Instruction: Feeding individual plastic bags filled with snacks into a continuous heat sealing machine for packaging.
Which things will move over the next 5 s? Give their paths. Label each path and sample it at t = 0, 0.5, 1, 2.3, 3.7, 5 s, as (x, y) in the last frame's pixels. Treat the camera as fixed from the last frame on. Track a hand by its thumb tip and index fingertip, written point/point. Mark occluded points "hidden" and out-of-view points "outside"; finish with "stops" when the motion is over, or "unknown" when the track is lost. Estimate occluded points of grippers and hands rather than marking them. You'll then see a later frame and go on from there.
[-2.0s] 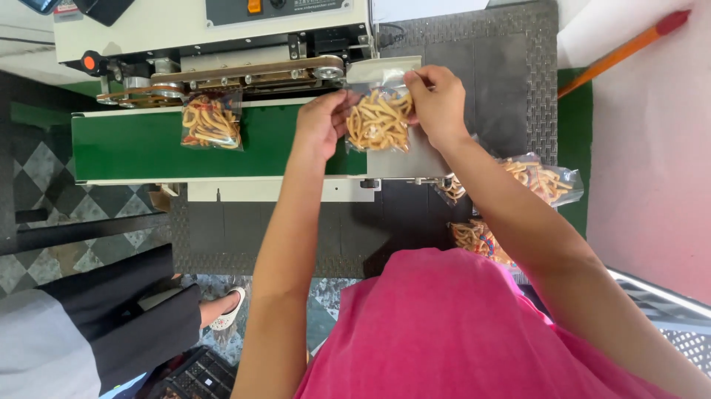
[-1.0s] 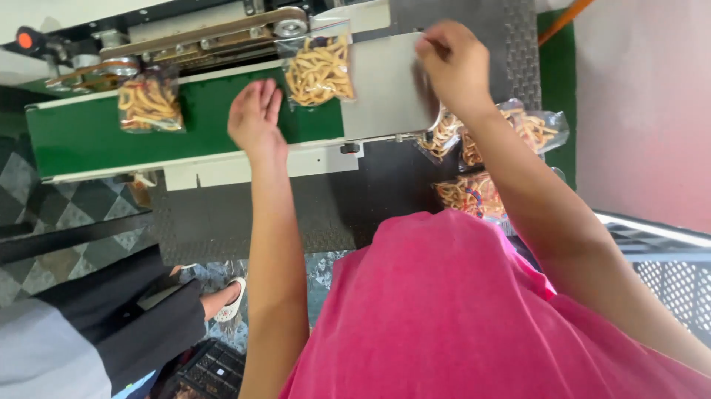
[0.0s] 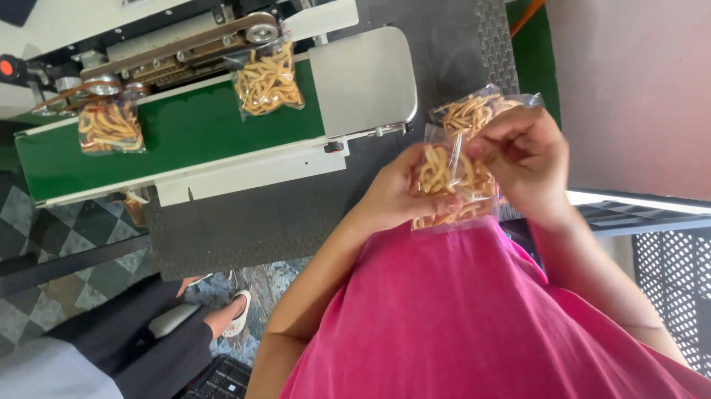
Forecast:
clear bag of snack sticks: (447, 177) (434, 179) (426, 209) (335, 67) (136, 100) (136, 100)
clear bag of snack sticks: (469, 112) (469, 112) (469, 112) (469, 112) (469, 112) (425, 194)
left hand: (455, 208)/(446, 150) (439, 171)/(431, 152) (421, 191)/(425, 179) (304, 60)/(306, 63) (232, 107)/(226, 107) (413, 163)/(414, 145)
right hand: (470, 145)/(493, 136) (440, 152)/(435, 140) (433, 191)/(433, 181) (360, 23)/(373, 50) (505, 126)/(520, 112) (417, 163)/(419, 156)

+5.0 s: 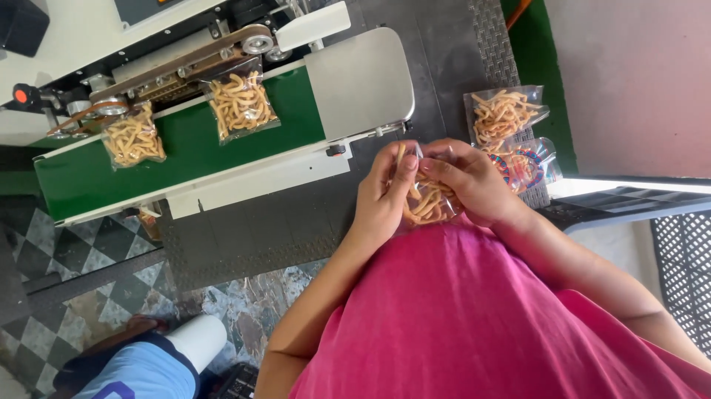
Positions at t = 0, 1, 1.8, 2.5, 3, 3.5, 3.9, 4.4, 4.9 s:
clear bag of snack sticks: (427, 191) (392, 157) (346, 92) (255, 28) (245, 44) (267, 63) stops
clear bag of snack sticks: (504, 114) (504, 114) (504, 114) (504, 114) (504, 114) (504, 114) (503, 110) (468, 161) (448, 165)
left hand: (410, 160)/(412, 143) (372, 145)/(370, 129) (332, 100)/(327, 101) (265, 54)/(265, 61) (253, 63)/(251, 68) (231, 121)/(230, 123) (234, 127)/(230, 125) (460, 197)/(447, 154) (466, 202)/(442, 148)
right hand: (416, 161)/(418, 154) (423, 131)/(420, 127) (394, 61)/(401, 70) (317, 15)/(325, 27) (310, 20)/(328, 24) (496, 55)/(528, 25) (526, 95)/(530, 97) (459, 120)/(459, 111) (454, 180)/(448, 121)

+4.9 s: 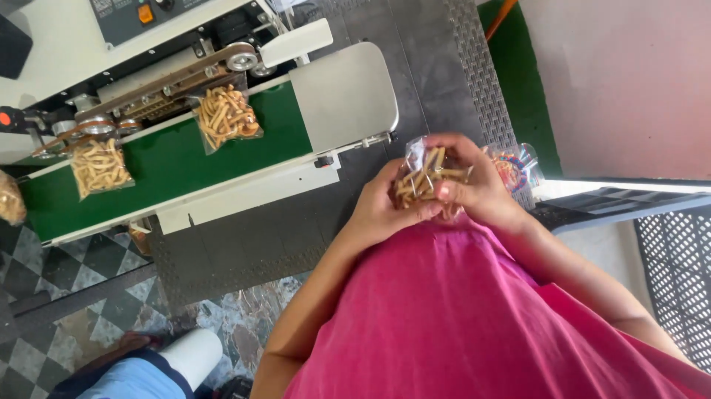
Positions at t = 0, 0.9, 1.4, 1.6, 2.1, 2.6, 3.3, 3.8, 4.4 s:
clear bag of snack sticks: (429, 181) (447, 199) (432, 220) (438, 208) (383, 155) (310, 109) (260, 94) (249, 121) (249, 121)
left hand: (448, 215)/(424, 163) (417, 181)/(427, 178) (411, 189)/(417, 202) (406, 182)/(422, 180) (338, 141)/(343, 149) (287, 88)/(290, 91) (248, 81)/(246, 87) (215, 138)/(214, 138) (245, 154)/(240, 155)
right hand: (436, 195)/(429, 137) (446, 179)/(448, 140) (434, 211)/(430, 202) (452, 217)/(459, 116) (414, 115)/(418, 92) (346, 67)/(348, 74) (298, 39)/(312, 50) (359, 93)/(368, 92) (446, 206)/(451, 202)

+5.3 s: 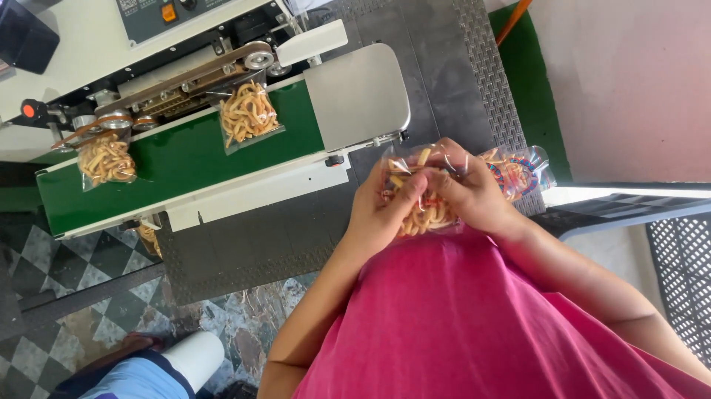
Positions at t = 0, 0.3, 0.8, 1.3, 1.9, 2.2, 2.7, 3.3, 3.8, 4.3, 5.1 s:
clear bag of snack sticks with round logo: (420, 196) (423, 221) (409, 192) (376, 163) (335, 91) (303, 71) (285, 75) (271, 96) stops
clear bag of snack sticks with round logo: (497, 168) (497, 168) (497, 168) (497, 168) (497, 168) (497, 168) (497, 168) (497, 168) (497, 168) (490, 160) (450, 182)
left hand: (427, 177)/(417, 170) (400, 180)/(405, 190) (389, 163)/(407, 163) (348, 132)/(354, 137) (304, 82)/(306, 87) (275, 69)/(276, 73) (260, 73)/(258, 79) (221, 114)/(222, 112) (276, 150)/(278, 157) (442, 198)/(434, 150) (439, 169)/(445, 150)
right hand: (416, 170)/(415, 164) (417, 190)/(413, 179) (429, 162)/(423, 160) (385, 143)/(390, 141) (359, 51)/(358, 52) (325, 34)/(332, 44) (314, 35)/(321, 40) (331, 51)/(339, 56) (498, 188)/(514, 167) (477, 188)/(494, 191) (422, 216)/(423, 206)

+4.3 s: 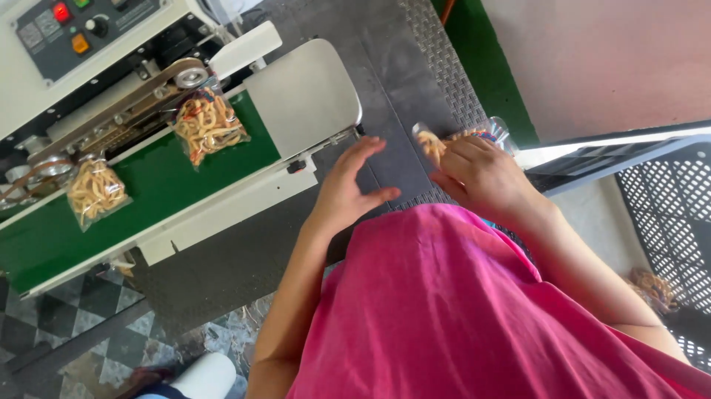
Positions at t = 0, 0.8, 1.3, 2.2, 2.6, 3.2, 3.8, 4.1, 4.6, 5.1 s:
clear bag of snack sticks with round logo: (440, 146) (387, 180) (370, 180) (341, 204) (312, 161) (244, 98) (212, 98) (204, 108) (189, 125) (189, 125)
clear bag of snack sticks with round logo: (487, 136) (487, 136) (487, 136) (487, 136) (487, 136) (487, 136) (487, 136) (487, 136) (487, 136) (453, 157)
left hand: (400, 192)/(383, 145) (377, 171)/(381, 150) (383, 209)/(360, 137) (330, 169)/(335, 174) (295, 140)/(300, 143) (229, 92)/(232, 97) (199, 93)/(199, 95) (190, 100)/(188, 102) (169, 167)/(165, 167) (298, 165)/(294, 156)
right hand: (433, 176)/(450, 176) (379, 217)/(379, 206) (372, 221)/(362, 184) (360, 171)/(361, 179) (339, 126)/(346, 119) (275, 51)/(277, 58) (242, 43)/(250, 50) (235, 49)/(254, 51) (392, 106)/(399, 88) (457, 148)/(463, 146)

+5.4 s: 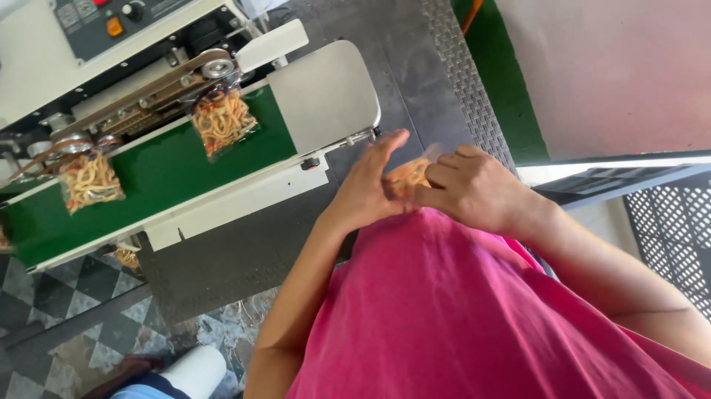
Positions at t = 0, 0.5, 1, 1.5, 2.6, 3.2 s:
clear bag of snack sticks with round logo: (412, 176) (406, 187) (382, 192) (343, 137) (259, 72) (248, 90)
left hand: (420, 212)/(406, 135) (395, 174)/(394, 164) (362, 161)/(372, 180) (311, 127)/(316, 131) (236, 72)/(240, 74) (216, 83)/(215, 91)
right hand: (418, 198)/(426, 195) (390, 177)/(397, 165) (398, 164)/(406, 168) (361, 101)/(370, 104) (285, 31)/(292, 41) (267, 39)/(284, 44)

